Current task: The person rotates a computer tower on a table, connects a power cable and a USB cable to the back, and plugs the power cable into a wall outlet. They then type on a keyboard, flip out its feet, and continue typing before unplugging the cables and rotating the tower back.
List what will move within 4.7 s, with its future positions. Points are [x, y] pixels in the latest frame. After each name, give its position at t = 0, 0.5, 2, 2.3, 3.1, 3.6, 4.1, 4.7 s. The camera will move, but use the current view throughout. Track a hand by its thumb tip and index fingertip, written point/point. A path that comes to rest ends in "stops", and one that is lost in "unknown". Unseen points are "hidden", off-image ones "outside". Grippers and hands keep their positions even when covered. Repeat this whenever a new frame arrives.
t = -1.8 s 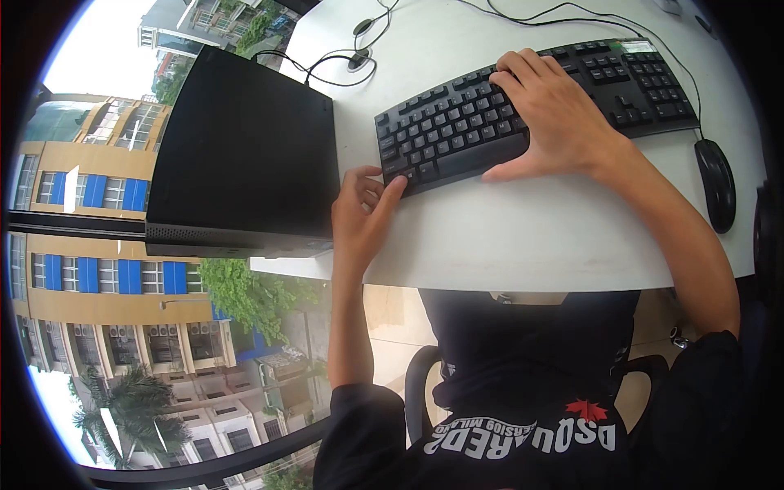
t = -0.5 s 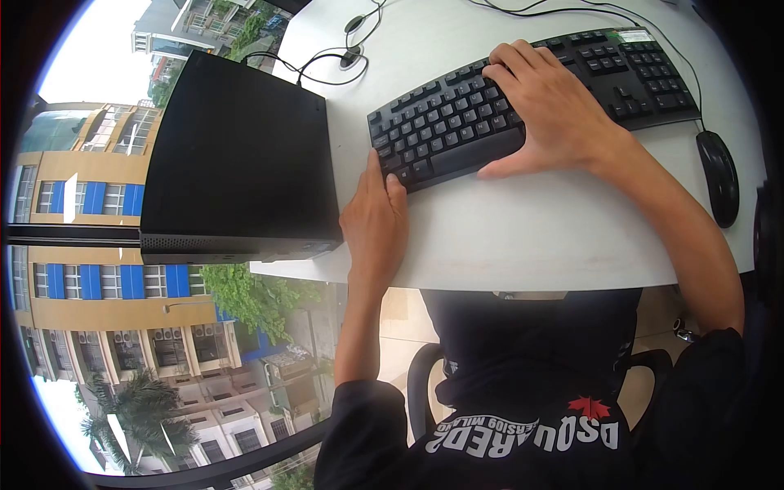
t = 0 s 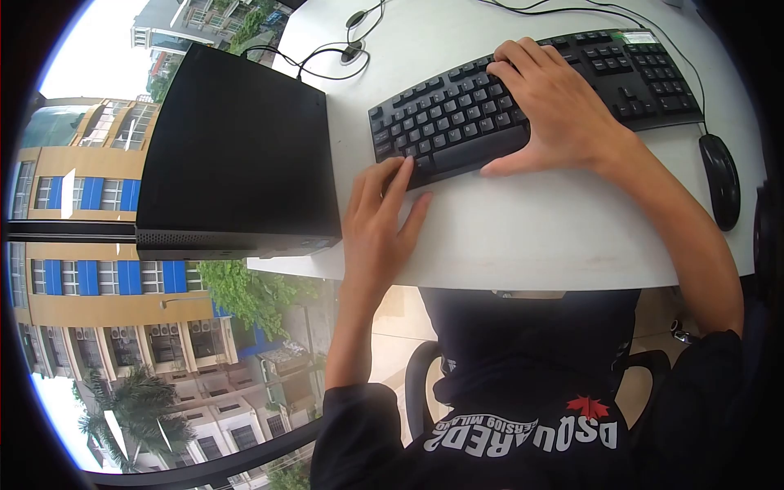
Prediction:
left hand: [421, 193]/[410, 159] [425, 190]/[405, 163] [428, 214]/[406, 184] [429, 216]/[407, 184] [435, 233]/[411, 206] [433, 230]/[411, 208] [430, 230]/[410, 207] [426, 192]/[405, 153]
right hand: [499, 154]/[501, 71] [498, 155]/[504, 73] [523, 165]/[490, 75] [525, 167]/[489, 71] [525, 182]/[490, 82] [525, 180]/[491, 86] [517, 181]/[489, 87] [503, 180]/[499, 87]

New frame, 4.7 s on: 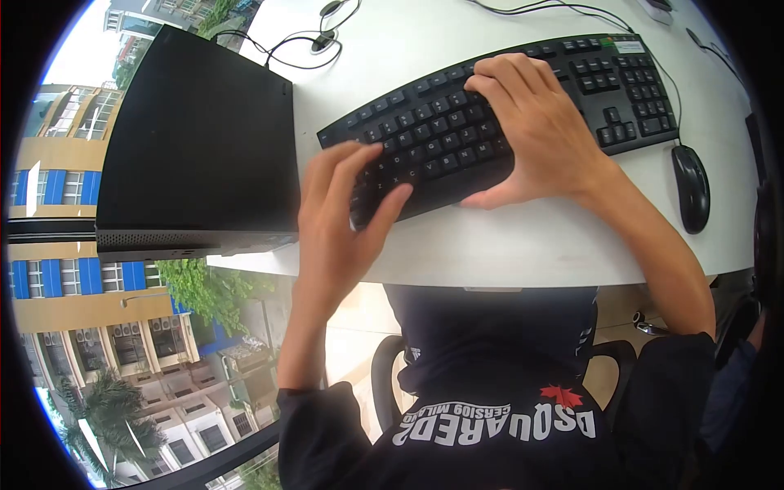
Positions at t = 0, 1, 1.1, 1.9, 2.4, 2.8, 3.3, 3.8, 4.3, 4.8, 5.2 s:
left hand: [399, 189]/[380, 148] [428, 117]/[422, 98] [427, 115]/[422, 97] [433, 115]/[430, 103] [436, 113]/[429, 102] [433, 113]/[423, 104] [431, 113]/[422, 106] [411, 128]/[410, 111] stops
right hand: [476, 179]/[480, 87] [471, 181]/[490, 94] [471, 181]/[489, 95] [472, 179]/[498, 106] [473, 177]/[497, 105] [470, 178]/[498, 108] [469, 182]/[495, 103] [475, 184]/[483, 93] stops

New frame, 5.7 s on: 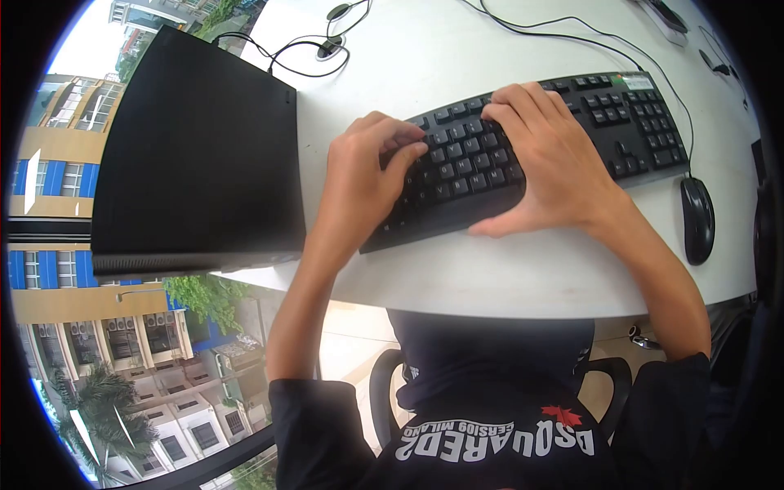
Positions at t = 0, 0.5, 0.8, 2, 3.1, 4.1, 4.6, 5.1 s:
left hand: [419, 146]/[418, 130] [419, 159]/[429, 136] [421, 164]/[431, 138] [479, 245]/[431, 143] [473, 232]/[408, 157] [470, 231]/[405, 165] [466, 233]/[406, 158] [447, 257]/[412, 175]
right hand: [483, 208]/[500, 116] [495, 215]/[498, 117] [492, 215]/[502, 119] [502, 225]/[497, 116] [478, 139]/[480, 123] [482, 146]/[482, 127] [480, 230]/[461, 133] [528, 219]/[505, 175]

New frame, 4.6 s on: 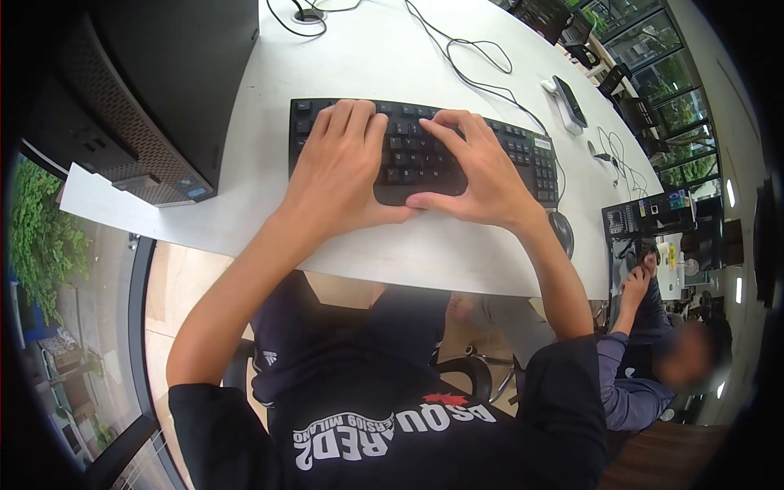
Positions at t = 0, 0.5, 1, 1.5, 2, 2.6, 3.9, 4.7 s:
black wired keyboard: [441, 156] [441, 156] [441, 156] [464, 131] [465, 60] [457, 55] [437, 66] [436, 70]
left hand: [400, 202]/[382, 123] [382, 218]/[387, 136] [400, 195]/[388, 98] [393, 164]/[382, 99] [336, 42]/[336, 34] [341, 73]/[340, 57] [394, 52]/[385, 2] [390, 54]/[382, 6]
right hand: [418, 200]/[430, 123] [445, 204]/[447, 164] [460, 82]/[463, 72] [464, 171]/[481, 135] [454, 29]/[469, 38] [455, 11]/[472, 28] [530, 131]/[533, 120] [512, 144]/[508, 141]

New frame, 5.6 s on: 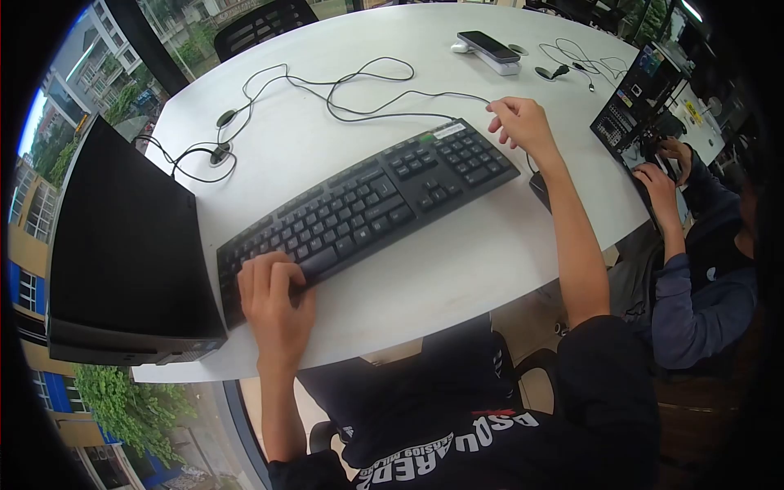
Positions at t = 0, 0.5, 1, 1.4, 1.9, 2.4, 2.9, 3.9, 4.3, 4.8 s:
black wired keyboard: [370, 208] [376, 221] [379, 218] [380, 218] [383, 182] [380, 189] [377, 195] [369, 227] stops
left hand: [302, 287]/[295, 280] [313, 315]/[310, 298] [341, 302]/[311, 254] [348, 302]/[300, 209] [324, 238]/[291, 174] [453, 173]/[453, 120] [432, 182]/[422, 136] [330, 310]/[314, 268] [238, 376]/[246, 372] [267, 370]/[253, 350]
right hand: [491, 108]/[488, 115] [459, 122]/[462, 123] [459, 122]/[459, 123] [463, 121]/[457, 127] [509, 97]/[494, 96] [512, 104]/[493, 107] [508, 106]/[487, 108] [462, 113]/[461, 110] [521, 267]/[514, 255] [500, 300]/[502, 263]

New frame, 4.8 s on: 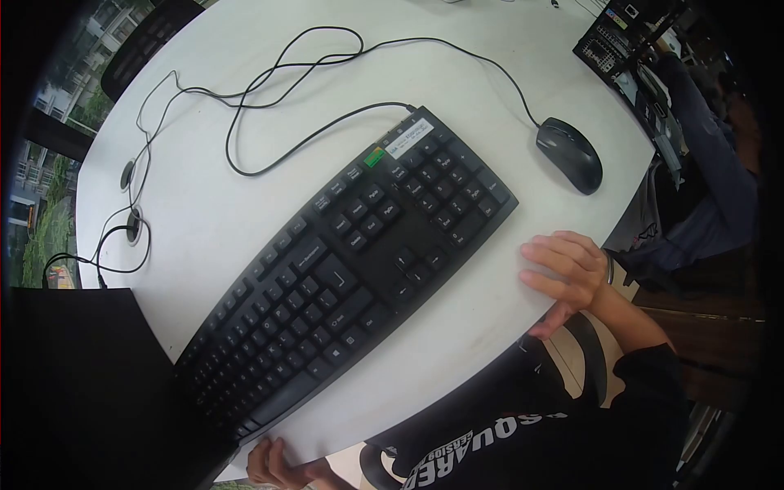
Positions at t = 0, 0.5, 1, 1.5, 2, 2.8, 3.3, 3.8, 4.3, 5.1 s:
left hand: [298, 464]/[273, 442] [322, 455]/[287, 438] [320, 465]/[292, 440] [320, 466]/[296, 440] [317, 453]/[280, 435] [332, 442]/[288, 456] [453, 396]/[440, 389] [431, 378]/[416, 373] [423, 377]/[408, 371] [231, 261]/[229, 269]
right hand: [533, 321]/[526, 271] [530, 328]/[518, 286] [532, 326]/[522, 284] [534, 323]/[520, 279] [530, 323]/[519, 274] [486, 326]/[511, 294] [423, 425]/[413, 417] [428, 402]/[422, 393] [426, 375]/[424, 368] [390, 402]/[387, 392]

